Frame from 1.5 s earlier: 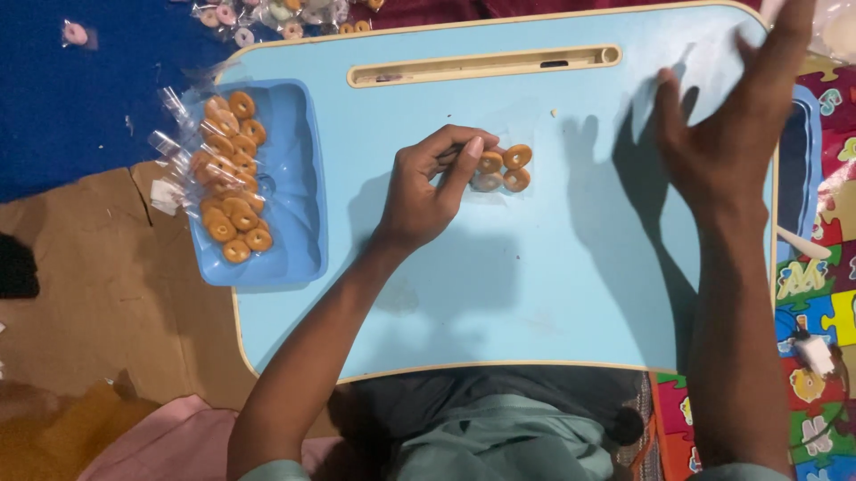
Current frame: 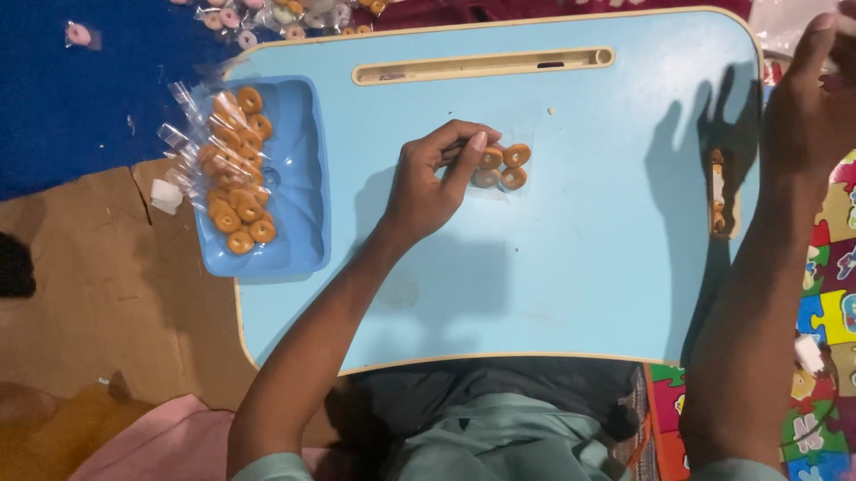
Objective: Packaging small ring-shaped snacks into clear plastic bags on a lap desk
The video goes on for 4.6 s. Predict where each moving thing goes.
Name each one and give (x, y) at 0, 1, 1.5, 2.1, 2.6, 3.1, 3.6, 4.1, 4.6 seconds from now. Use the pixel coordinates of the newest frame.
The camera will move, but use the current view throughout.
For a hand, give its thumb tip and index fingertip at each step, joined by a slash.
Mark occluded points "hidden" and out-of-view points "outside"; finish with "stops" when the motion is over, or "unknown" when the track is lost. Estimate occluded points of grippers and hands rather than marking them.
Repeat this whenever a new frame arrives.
clear bag of brown ring snacks: (502, 167) (500, 154) (495, 165) (511, 167) (505, 156) (510, 148) (503, 162) (521, 31) hidden
left hand: (479, 138)/(493, 145) (482, 141)/(484, 134) (476, 136)/(480, 126) (479, 150)/(492, 147) (491, 150)/(492, 132) (500, 161)/(504, 154) (493, 158)/(506, 155) (437, 110)/(456, 95) (441, 119)/(445, 94)
right hand: (820, 23)/(801, 19) (525, 133)/(513, 120) (528, 139)/(519, 126) (549, 141)/(541, 148) (522, 146)/(527, 136) (516, 164)/(526, 113) (531, 155)/(513, 142) (588, 97)/(574, 66) (433, 128)/(436, 120)

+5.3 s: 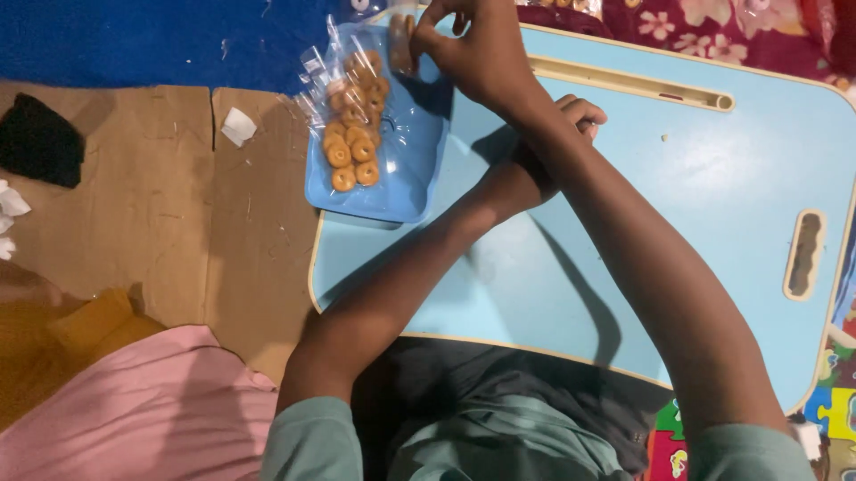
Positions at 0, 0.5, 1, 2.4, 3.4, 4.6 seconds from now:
clear bag of brown ring snacks: (400, 43) (613, 156) (623, 169) (631, 187) (623, 184) (619, 178)
left hand: (542, 136)/(545, 135) (573, 111)/(588, 97) (618, 166)/(621, 152) (613, 158)/(609, 174) (616, 156)/(618, 164) (606, 156)/(614, 151)
right hand: (418, 29)/(425, 45) (648, 149)/(648, 150) (625, 173)/(639, 157) (688, 148)/(684, 155) (630, 175)/(636, 146) (644, 169)/(642, 154)

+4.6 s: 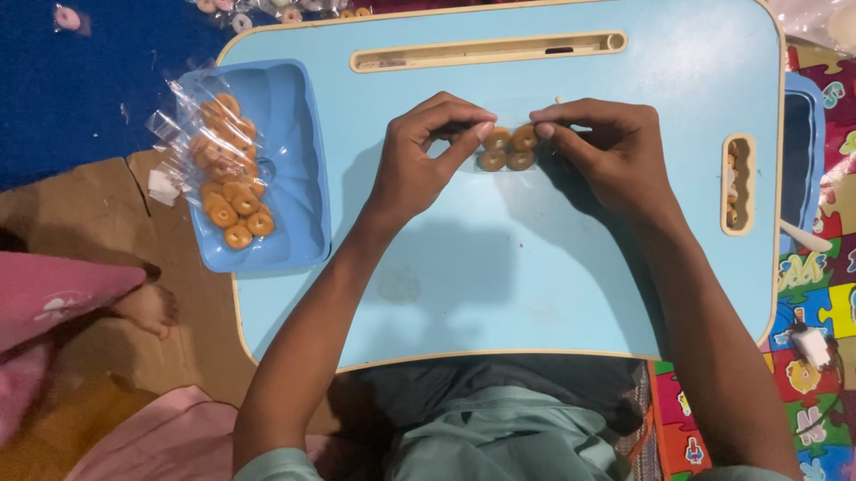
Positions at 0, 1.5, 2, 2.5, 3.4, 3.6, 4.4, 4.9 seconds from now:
clear bag of brown ring snacks: (221, 114) (221, 114) (221, 114) (221, 114) (221, 114) (221, 114) (219, 119) (314, 82)
left hand: (488, 127)/(495, 120) (484, 134)/(488, 127) (505, 153)/(507, 151) (491, 149)/(495, 170) (429, 105)/(424, 53) (443, 103)/(443, 74) (434, 109)/(453, 89) (435, 124)/(443, 123)
right hand: (539, 126)/(533, 111) (526, 142)/(535, 127) (519, 144)/(530, 104) (528, 150)/(514, 156) (552, 132)/(566, 45) (510, 142)/(515, 75) (224, 99)/(225, 62) (325, 63)/(330, 53)

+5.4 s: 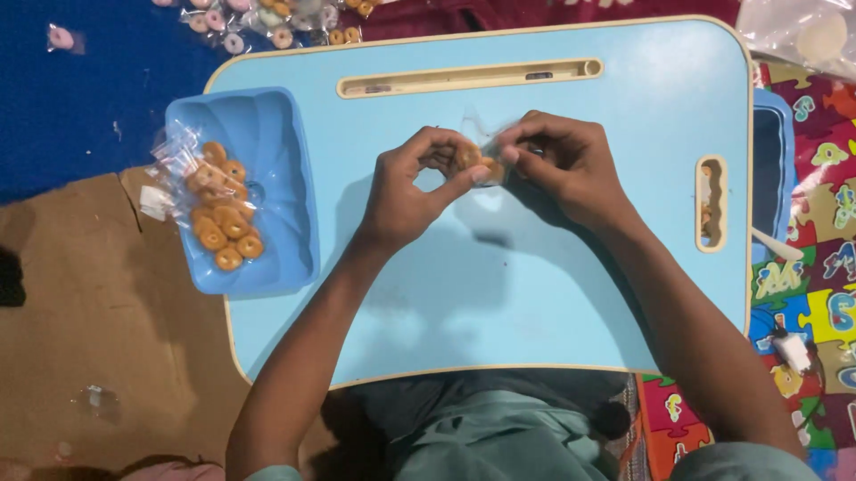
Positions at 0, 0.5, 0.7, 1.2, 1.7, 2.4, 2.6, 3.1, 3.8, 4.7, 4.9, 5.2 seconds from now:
clear bag of brown ring snacks: (479, 163) (480, 166) (484, 166) (487, 165) (481, 179) (473, 188) (472, 190) (464, 198) (477, 184) (483, 187) stops
left hand: (487, 175)/(472, 148) (486, 187)/(479, 137) (485, 182)/(480, 138) (478, 165)/(480, 143) (465, 158)/(475, 165) (465, 167)/(474, 184) (467, 168)/(478, 181) (464, 172)/(465, 190) (458, 157)/(470, 173) (487, 187)/(484, 170) (482, 184)/(483, 168) (468, 163)/(478, 162)
right hand: (503, 155)/(501, 143) (488, 177)/(484, 152) (489, 190)/(488, 165) (492, 166)/(492, 155) (500, 147)/(509, 141) (473, 155)/(473, 156) (482, 151)/(483, 159) (495, 149)/(491, 157) (802, 85)/(808, 87) (535, 147)/(536, 95) (507, 172)/(499, 138) (514, 161)/(512, 144)

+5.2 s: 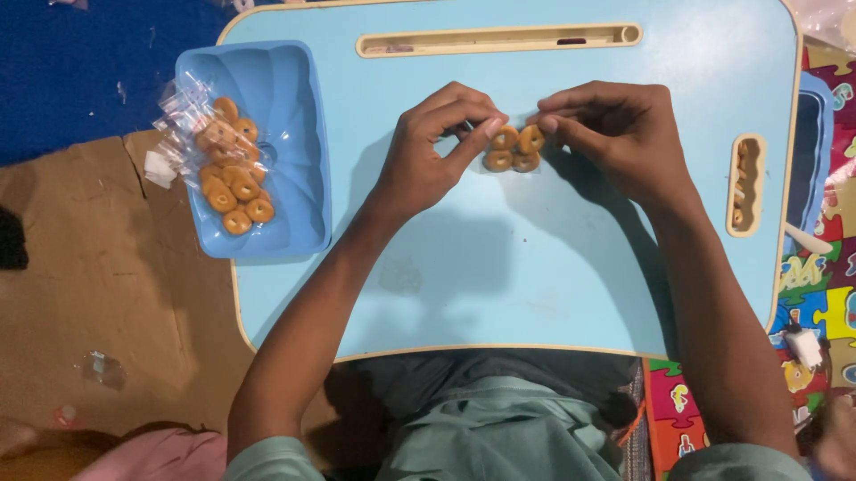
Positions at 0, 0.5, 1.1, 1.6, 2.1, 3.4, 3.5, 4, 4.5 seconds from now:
clear bag of brown ring snacks: (229, 122) (229, 122) (229, 122) (229, 122) (229, 122) (229, 122) (229, 122) (228, 120) (218, 107)
left hand: (496, 125)/(506, 124) (489, 120)/(501, 103) (477, 121)/(500, 116) (492, 125)/(494, 94) (502, 133)/(500, 140) (445, 90)/(448, 53) (450, 86)/(451, 51) (452, 90)/(454, 54) (458, 104)/(466, 52)
right hand: (543, 126)/(541, 108) (545, 117)/(544, 101) (559, 108)/(544, 114) (526, 123)/(543, 116) (511, 134)/(517, 118) (390, 159)/(385, 139) (322, 174)/(328, 155) (222, 85)/(231, 60) (212, 62)/(228, 94)

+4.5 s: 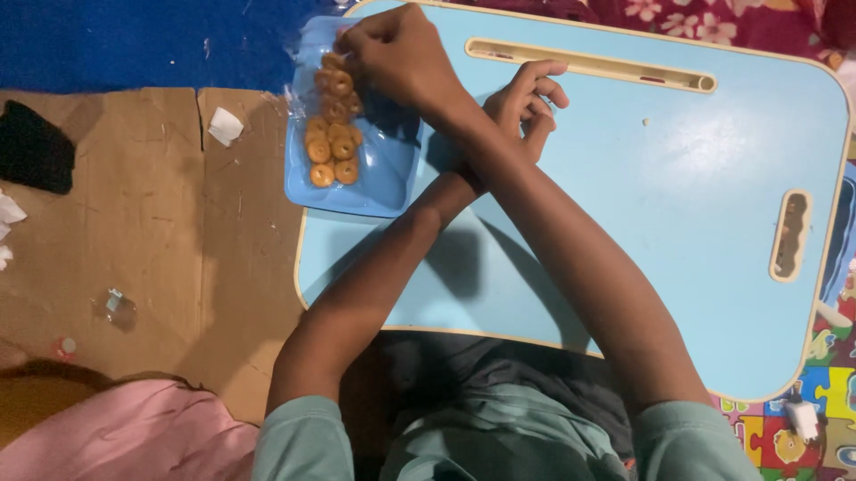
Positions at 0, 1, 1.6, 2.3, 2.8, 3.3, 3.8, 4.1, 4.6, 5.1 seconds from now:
clear bag of brown ring snacks: (336, 73) (354, 44) (565, 98) (583, 158) (567, 162) (572, 166) (585, 157) stops
clear bag of brown ring snacks: (338, 104) (361, 95) stops
left hand: (544, 115)/(565, 71) (541, 113)/(561, 78) (515, 73)/(560, 69) (585, 130)/(586, 118) (582, 126)/(580, 138) (586, 131)/(584, 140) (579, 124)/(573, 136) (582, 120)/(576, 133) (579, 122)/(577, 131) (580, 124)/(585, 123)
right hand: (345, 33)/(347, 63) (355, 1)/(359, 41) (590, 49)/(580, 86) (598, 123)/(595, 127) (596, 125)/(596, 120) (600, 127)/(600, 130) outside outside outside (600, 164)/(601, 123)

